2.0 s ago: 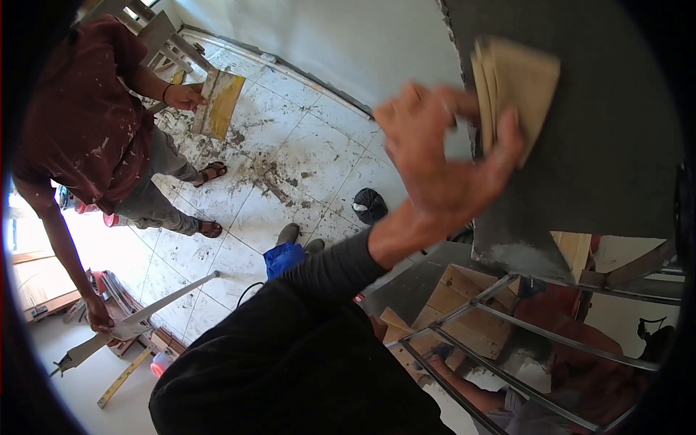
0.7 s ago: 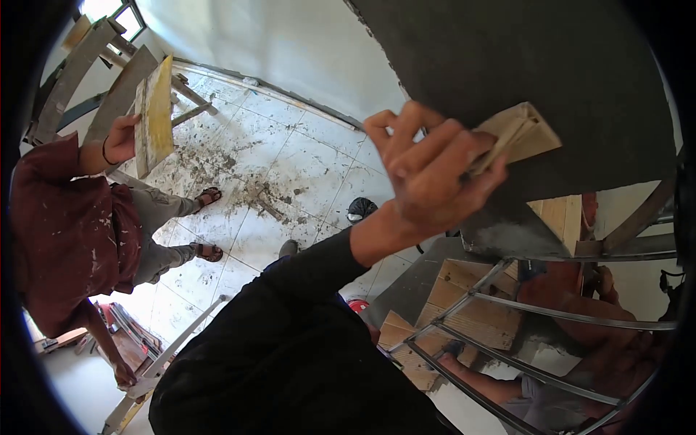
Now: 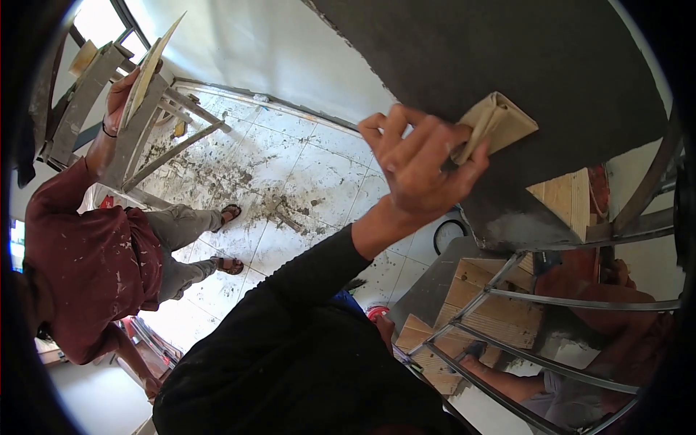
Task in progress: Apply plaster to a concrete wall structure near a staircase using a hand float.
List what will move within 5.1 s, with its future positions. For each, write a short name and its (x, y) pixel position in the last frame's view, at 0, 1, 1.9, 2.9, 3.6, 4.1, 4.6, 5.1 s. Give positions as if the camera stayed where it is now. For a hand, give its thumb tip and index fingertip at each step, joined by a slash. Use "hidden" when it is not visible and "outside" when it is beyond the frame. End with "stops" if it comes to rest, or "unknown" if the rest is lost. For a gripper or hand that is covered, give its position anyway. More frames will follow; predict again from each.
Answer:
folded brown paper smoothing pad: (496, 124) (305, 329) (288, 340) (486, 275) (606, 107) (651, 181) (588, 153) (657, 181)
left hand: (464, 122)/(456, 121) (298, 331)/(298, 321) (292, 339)/(293, 325) (307, 306)/(303, 297) (473, 192)/(470, 90) (415, 299)/(417, 259) (364, 326)/(375, 300) (338, 306)/(341, 286)
right hand: (371, 311)/(368, 313) (338, 326)/(343, 321) (293, 346)/(297, 343) (496, 285)/(515, 281) (621, 153)/(640, 147) (642, 172)/(657, 175) (606, 178)/(628, 181) (650, 189)/(661, 196)

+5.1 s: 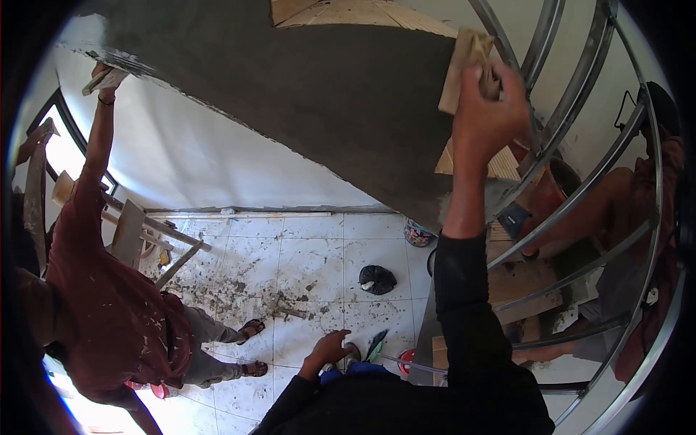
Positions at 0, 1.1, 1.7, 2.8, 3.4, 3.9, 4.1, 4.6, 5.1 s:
folded brown paper smoothing pad: (465, 67) (409, 191) (418, 119) (378, 130) (388, 132) (400, 98) (443, 96) (384, 124) (401, 105)
left hand: (355, 348)/(350, 332) (306, 362)/(303, 359) (305, 369)/(303, 368) (306, 376)/(306, 374) (303, 375)/(303, 373) (306, 386)/(307, 386) (303, 378)/(304, 376) stops
right hand: (465, 76)/(478, 71) (413, 182)/(424, 176) (408, 142)/(420, 131) (401, 138)/(395, 123) (403, 119)/(415, 115) (422, 104)/(423, 90) (443, 98)/(446, 86) (411, 130)/(407, 118) (409, 114)/(407, 99)

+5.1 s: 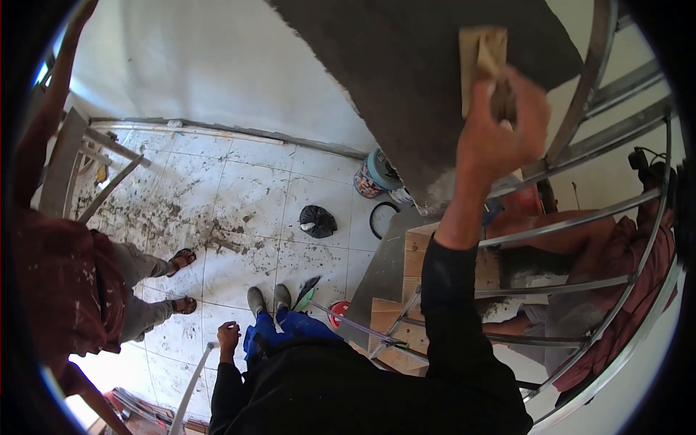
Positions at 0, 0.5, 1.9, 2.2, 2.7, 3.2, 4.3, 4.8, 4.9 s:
folded brown paper smoothing pad: (483, 65) (523, 83) (511, 71) (484, 79) (327, 239) (404, 285) (491, 107) (482, 94) (498, 108)
left hand: (235, 325)/(236, 323) (228, 324)/(230, 323) (232, 320)/(233, 318) (231, 314)/(230, 310) (429, 156)/(481, 111) (453, 122)/(506, 76) (211, 288)/(209, 286) (218, 275)/(217, 273) (217, 279)/(217, 278)
right hand: (484, 78)/(496, 65) (520, 81)/(535, 79) (519, 85)/(529, 75) (488, 95)/(497, 85) (335, 254)/(342, 247) (411, 281)/(413, 286) (500, 100)/(513, 104) (502, 96)/(513, 101) (506, 103)/(522, 106)

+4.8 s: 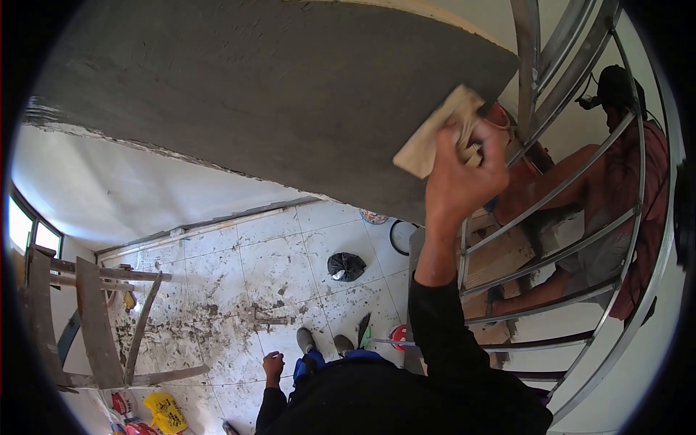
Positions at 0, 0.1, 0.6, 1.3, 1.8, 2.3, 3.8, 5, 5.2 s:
folded brown paper smoothing pad: (439, 132) (459, 137) (456, 123) (484, 101) (371, 102) (330, 192) hidden hidden hidden
left hand: (281, 353)/(280, 351) (282, 356)/(281, 355) (277, 367)/(279, 367) (277, 360)/(279, 359) (276, 360)/(278, 360) (267, 336)/(264, 333) (243, 336)/(227, 323) (224, 348)/(216, 342) (229, 345)/(222, 340)
right hand: (458, 124)/(469, 123) (464, 129)/(479, 124) (475, 132)/(480, 112) (480, 124)/(489, 104) (403, 128)/(399, 103) (365, 202)/(361, 187) unknown

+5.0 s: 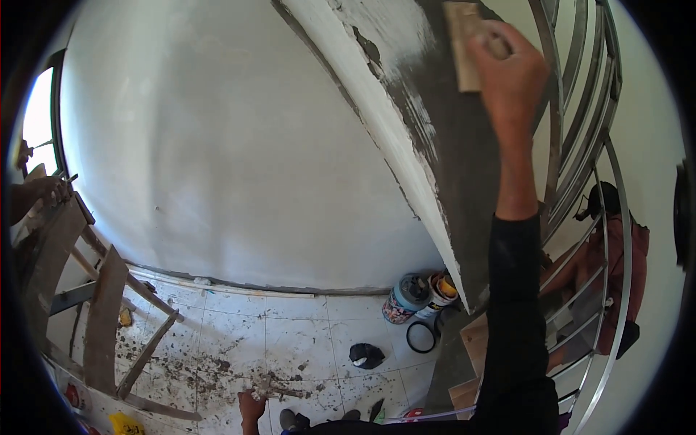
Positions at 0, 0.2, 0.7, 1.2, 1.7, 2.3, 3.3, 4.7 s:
folded brown paper smoothing pad: (465, 46) (452, 30) outside outside (493, 74) (549, 97) (549, 86) (544, 144)
left hand: (265, 399)/(254, 391) (272, 396)/(261, 391) (287, 394)/(275, 386) (267, 407)/(257, 404) (270, 398)/(260, 395) (283, 399)/(275, 392) (277, 398)/(266, 393) (278, 391)/(269, 385)
right hand: (469, 34)/(485, 20) (459, 15)/(474, 3) outside outside (501, 69)/(513, 58) (556, 94)/(562, 87) (550, 79)/(557, 76) (549, 140)/(556, 131)

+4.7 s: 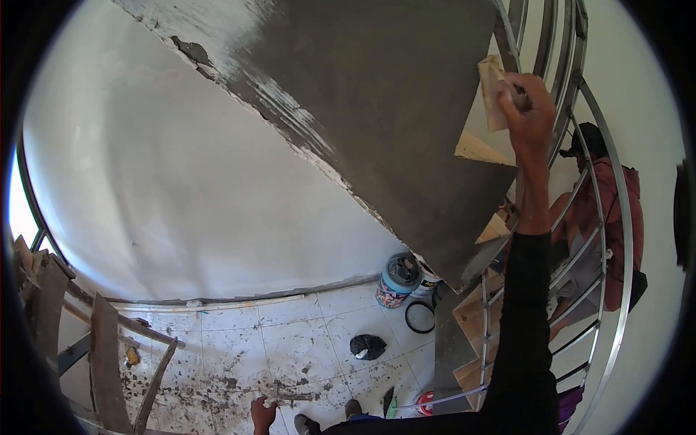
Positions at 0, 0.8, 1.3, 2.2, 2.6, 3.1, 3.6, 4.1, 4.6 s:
folded brown paper smoothing pad: (494, 92) (490, 76) (450, 143) (392, 142) (397, 158) (465, 254) (379, 168) (402, 200) (421, 218)
left hand: (276, 403)/(267, 398) (281, 404)/(272, 397) (283, 406)/(274, 398) (291, 394)/(282, 384) (265, 401)/(256, 390) (250, 428)/(242, 421) (255, 391)/(247, 382) (235, 402)/(228, 396) outside
right hand: (500, 87)/(506, 73) (513, 64)/(515, 69) (460, 137)/(474, 136) (389, 141)/(415, 135) (398, 152)/(429, 146) (469, 253)/(477, 251) (376, 177)/(402, 169) (403, 208)/(423, 199) (434, 224)/(445, 214)

